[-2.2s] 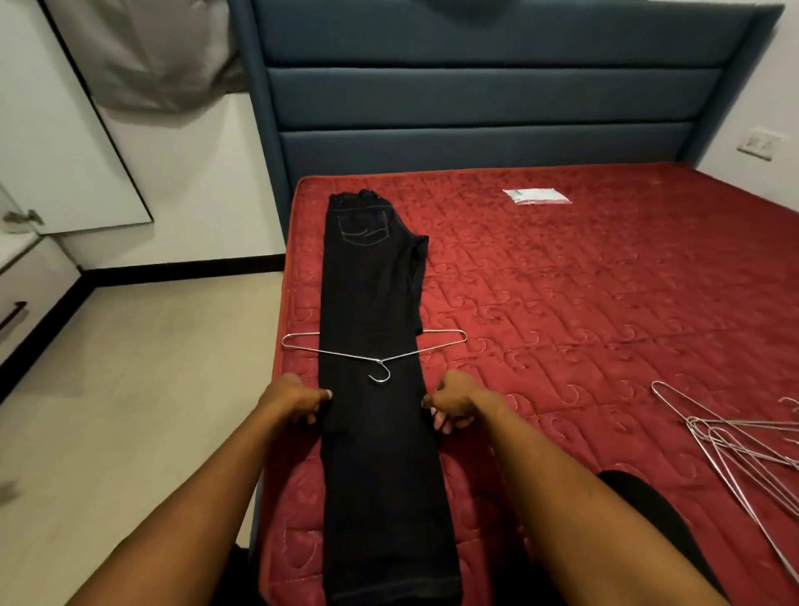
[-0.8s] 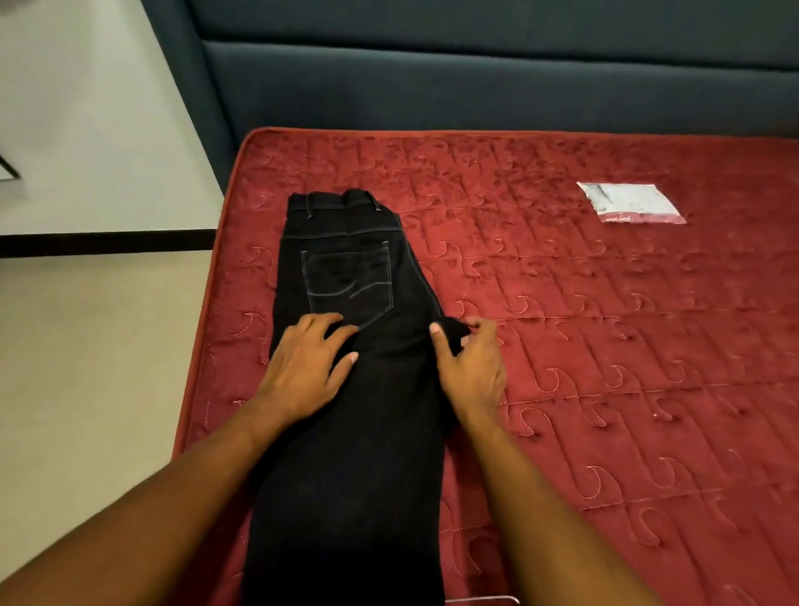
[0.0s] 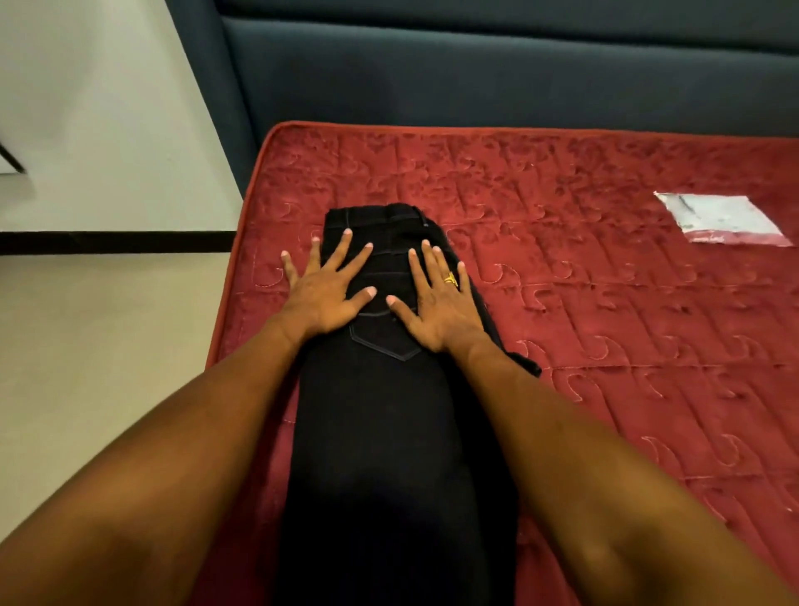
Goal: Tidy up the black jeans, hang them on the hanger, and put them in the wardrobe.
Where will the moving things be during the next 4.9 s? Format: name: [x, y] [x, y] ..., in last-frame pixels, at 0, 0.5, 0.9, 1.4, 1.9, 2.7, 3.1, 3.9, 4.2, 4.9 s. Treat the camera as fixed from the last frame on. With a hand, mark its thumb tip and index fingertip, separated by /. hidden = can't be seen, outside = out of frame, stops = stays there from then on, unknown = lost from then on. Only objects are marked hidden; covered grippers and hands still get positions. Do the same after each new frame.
black jeans: [393, 487] [393, 487] [393, 487] [393, 487] [393, 487] [409, 296] hidden hidden hidden hidden
left hand: [375, 290]/[369, 246] [368, 410]/[356, 348] [359, 549]/[345, 457] outside outside unknown
right hand: [392, 296]/[418, 251] [430, 400]/[454, 342] [454, 535]/[488, 455] outside outside unknown

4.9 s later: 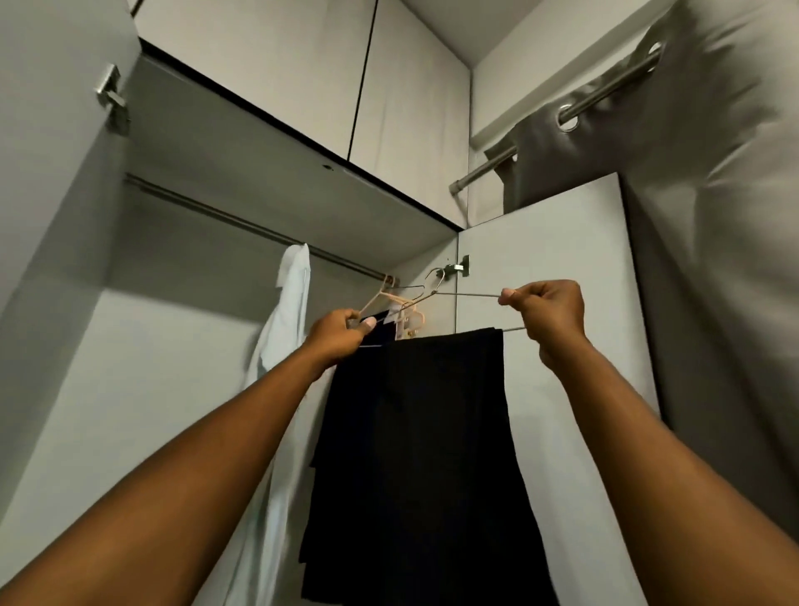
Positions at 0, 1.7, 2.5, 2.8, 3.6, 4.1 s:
black jeans: [424, 475] [342, 380] [353, 410] [358, 445] [365, 571] hidden
silver wire hanger: [434, 300] [362, 286] [379, 306] [387, 316] hidden hidden
left hand: [373, 320]/[365, 321] [356, 338]/[349, 305] [374, 356]/[361, 331] [372, 378]/[361, 352] outside unknown
right hand: [500, 292]/[502, 303] [390, 282]/[393, 281] [391, 295]/[400, 295] [397, 345]/[402, 330] outside unknown

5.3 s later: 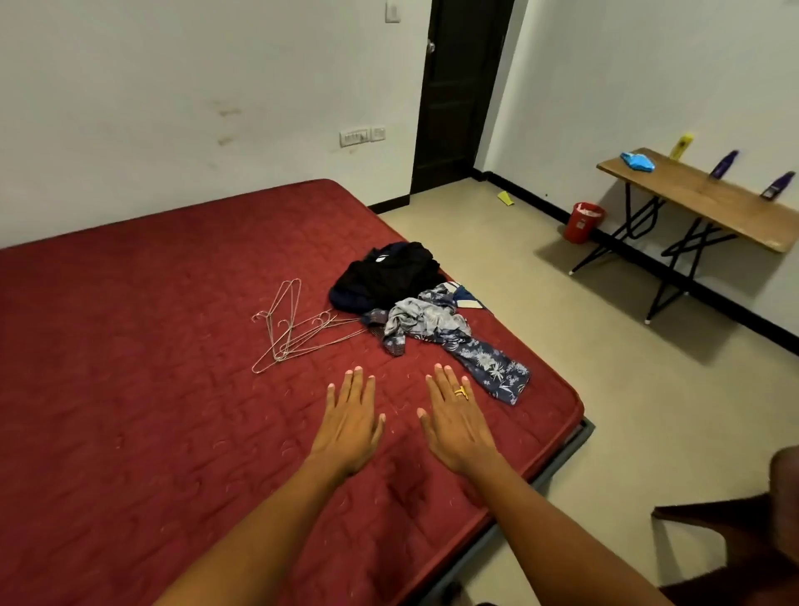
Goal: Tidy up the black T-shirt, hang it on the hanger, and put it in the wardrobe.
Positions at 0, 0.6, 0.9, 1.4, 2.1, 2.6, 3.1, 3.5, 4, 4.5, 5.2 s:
black T-shirt: [387, 276] [387, 276] [387, 276] [391, 267] [288, 339] [129, 425] [217, 451] [153, 508] outside outside [100, 583]
left hand: [383, 409]/[367, 371] [419, 359]/[402, 351] [404, 366]/[388, 357] [396, 363]/[377, 355] [251, 305]/[260, 299] outside outside outside unknown
right hand: [422, 403]/[430, 371] [432, 350]/[431, 343] [394, 301]/[390, 298] [397, 255]/[395, 252] [256, 209]/[248, 217] [100, 305]/[78, 304] [136, 327]/[144, 320] [120, 358]/[102, 354] outside outside [247, 544]/[203, 578]

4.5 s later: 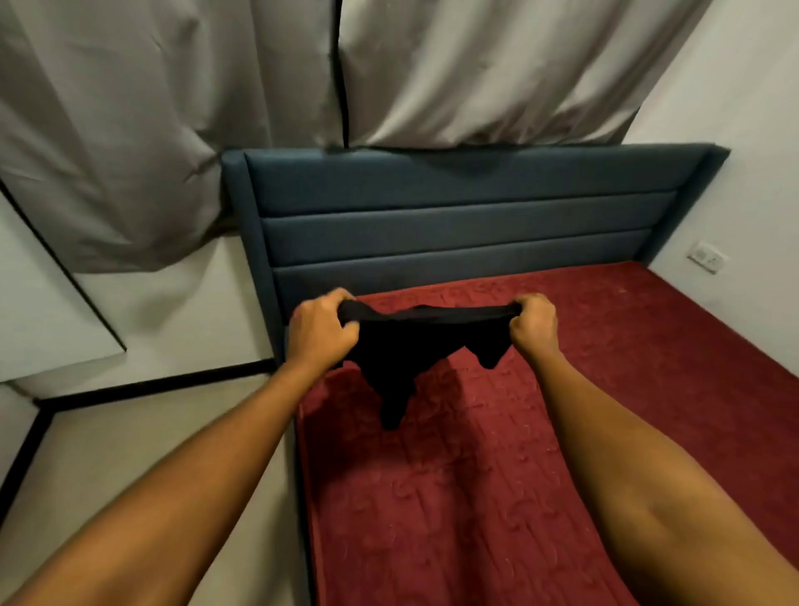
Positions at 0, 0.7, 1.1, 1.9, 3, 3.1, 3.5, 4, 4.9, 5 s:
black T-shirt: [412, 344] [456, 465] [465, 535] outside outside outside outside outside [436, 508] [431, 498]
left hand: [349, 323]/[354, 308] [425, 587]/[426, 578] outside outside outside outside outside outside [372, 415]/[361, 401] [386, 421]/[372, 392]
right hand: [523, 329]/[511, 318] [455, 589]/[438, 541] outside outside outside outside outside outside [467, 401]/[470, 387] [449, 408]/[466, 380]

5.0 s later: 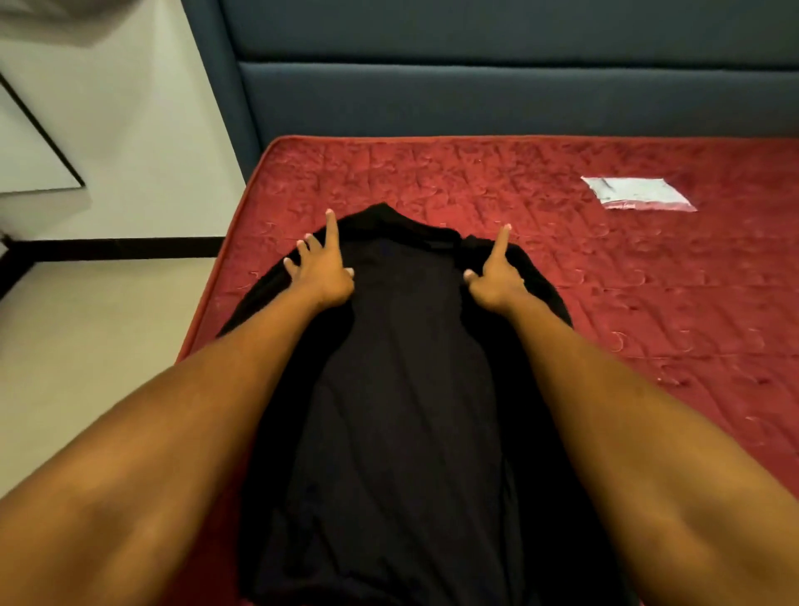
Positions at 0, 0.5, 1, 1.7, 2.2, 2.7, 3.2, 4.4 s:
black T-shirt: [406, 419] [425, 399] [422, 470] [413, 446] [394, 543] outside [393, 554] outside
left hand: [347, 273]/[326, 218] [351, 435]/[345, 399] [286, 605]/[253, 599] [293, 586]/[285, 590] [210, 586]/outside outside outside outside
right hand: [467, 275]/[509, 230] [411, 435]/[432, 387] outside outside/[397, 563] outside outside outside outside

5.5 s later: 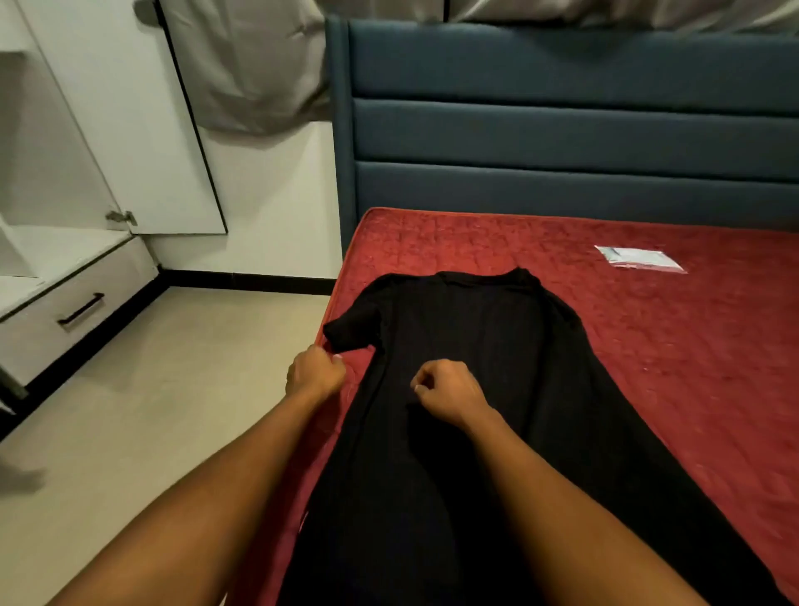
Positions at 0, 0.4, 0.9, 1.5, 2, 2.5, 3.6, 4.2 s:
black T-shirt: [481, 437] [477, 366] [460, 362] [454, 353] [466, 362] [488, 445] [488, 445] [480, 454]
left hand: [337, 357]/[321, 364] [342, 299]/[338, 290] [329, 292]/[327, 319] [300, 313]/[300, 338] [283, 313]/[275, 321] [335, 377]/[317, 389] [450, 563]/[433, 517] outside
right hand: [422, 388]/[416, 392] [412, 295]/[407, 291] [368, 283]/[372, 274] [381, 269]/[368, 249] [403, 323]/[397, 312] [438, 413]/[435, 394] [607, 586]/[601, 586] outside

